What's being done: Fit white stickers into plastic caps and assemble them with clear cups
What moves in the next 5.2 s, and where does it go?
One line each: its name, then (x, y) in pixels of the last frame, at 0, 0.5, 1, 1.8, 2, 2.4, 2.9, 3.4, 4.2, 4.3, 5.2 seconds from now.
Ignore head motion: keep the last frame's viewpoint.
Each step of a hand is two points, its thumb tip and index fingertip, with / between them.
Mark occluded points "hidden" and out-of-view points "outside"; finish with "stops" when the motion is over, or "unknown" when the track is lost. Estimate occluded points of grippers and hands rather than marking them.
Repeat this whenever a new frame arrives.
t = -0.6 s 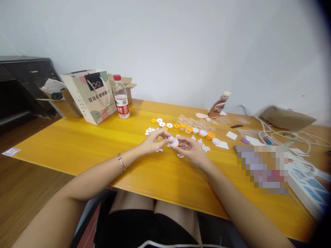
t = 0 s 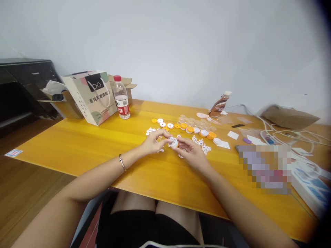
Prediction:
orange and white plastic cap with sticker: (174, 143) (172, 143) (182, 138) (189, 145) (179, 140) stops
small clear plastic cup: hidden hidden hidden (181, 118) (176, 115) (179, 131) (178, 135) stops
left hand: (171, 140)/(169, 139) (171, 141)/(170, 139) (176, 119)/(178, 116) (182, 119)/(182, 117) (177, 115)/(176, 111) (176, 129)/(178, 124) (180, 136)/(180, 132) (180, 134)/(178, 132) (182, 135)/(179, 131) (182, 135)/(179, 132) (180, 137)/(176, 132)
right hand: (174, 149)/(173, 139) (172, 148)/(172, 140) (183, 141)/(180, 138) (194, 147)/(183, 142) (181, 143)/(178, 142) (180, 142)/(177, 138) (178, 143)/(175, 136) (179, 142)/(176, 137) (181, 141)/(176, 135) (180, 141)/(175, 134) (179, 142)/(176, 140)

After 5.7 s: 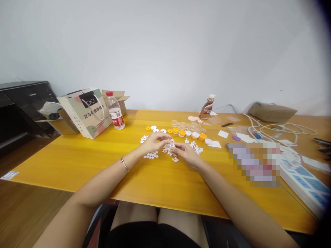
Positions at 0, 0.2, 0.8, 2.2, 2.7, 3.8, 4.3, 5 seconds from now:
left hand: (171, 141)/(172, 140) (172, 143)/(168, 142) (171, 145)/(169, 144) (166, 148)/(170, 144) (168, 147)/(169, 143) (166, 147)/(171, 143) (168, 142)/(170, 139) (168, 144)/(168, 141)

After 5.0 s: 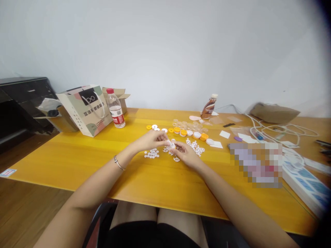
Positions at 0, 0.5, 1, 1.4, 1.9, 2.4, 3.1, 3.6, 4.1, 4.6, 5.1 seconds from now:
left hand: (170, 144)/(169, 141) (170, 147)/(170, 144) (172, 151)/(175, 135) (171, 145)/(168, 142) (172, 145)/(176, 136) (169, 144)/(172, 142) (174, 141)/(166, 141) (173, 142)/(167, 141) (172, 141)/(172, 136) (175, 141)/(173, 137) (173, 139)/(175, 138)

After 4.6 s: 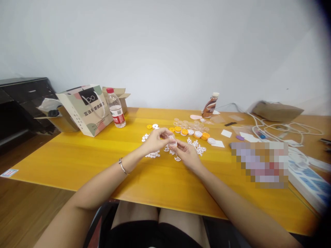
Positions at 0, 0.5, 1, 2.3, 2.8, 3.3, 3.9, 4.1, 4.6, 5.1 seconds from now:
left hand: (176, 140)/(173, 136) (174, 139)/(176, 138) (173, 140)/(173, 142) (171, 143)/(174, 145) (170, 132)/(172, 138) (173, 139)/(170, 139) (173, 140)/(169, 143) (171, 138)/(173, 138) (172, 140)/(173, 137) (174, 142)/(179, 136)
right hand: (170, 146)/(168, 143) (171, 148)/(168, 148) (170, 150)/(166, 149) (174, 150)/(168, 151) (170, 150)/(166, 143) (171, 147)/(169, 140) (175, 146)/(170, 148) (176, 143)/(170, 144) (175, 145)/(170, 141) (178, 145)/(172, 142)

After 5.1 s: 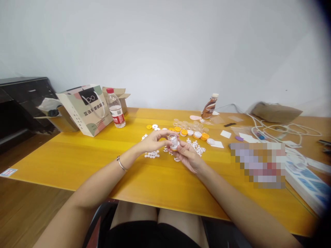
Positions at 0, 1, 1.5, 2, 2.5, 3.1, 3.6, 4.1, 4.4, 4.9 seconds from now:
small clear plastic cup: (173, 140) (174, 140) (171, 140) (172, 139) (173, 138) (174, 137) (175, 137) (174, 138) (165, 125) (170, 130)
left hand: (173, 143)/(179, 136) (175, 141)/(178, 137) (173, 142)/(172, 139) (171, 141)/(174, 135) (174, 137)/(174, 133) (173, 137)/(171, 134) (173, 137)/(171, 134) (175, 138)/(171, 134) (166, 124)/(161, 123) (170, 129)/(166, 126)

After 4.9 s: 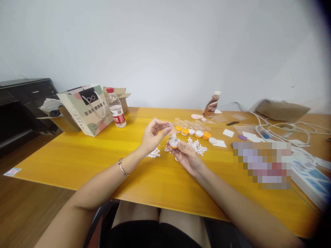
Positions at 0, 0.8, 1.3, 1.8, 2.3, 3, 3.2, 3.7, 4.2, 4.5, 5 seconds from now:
small clear plastic cup: (170, 130) (159, 131) (174, 140) (168, 129) (173, 139) (174, 138) (175, 138) (174, 139) (173, 141) (172, 143) (173, 140)
left hand: (170, 128)/(166, 126) (161, 125)/(166, 123) (177, 142)/(176, 137) (168, 131)/(170, 123) (174, 137)/(178, 132) (174, 135)/(180, 130) (172, 133)/(180, 130) (173, 136)/(178, 131) (172, 138)/(178, 133) (171, 140)/(177, 135) (171, 137)/(177, 133)

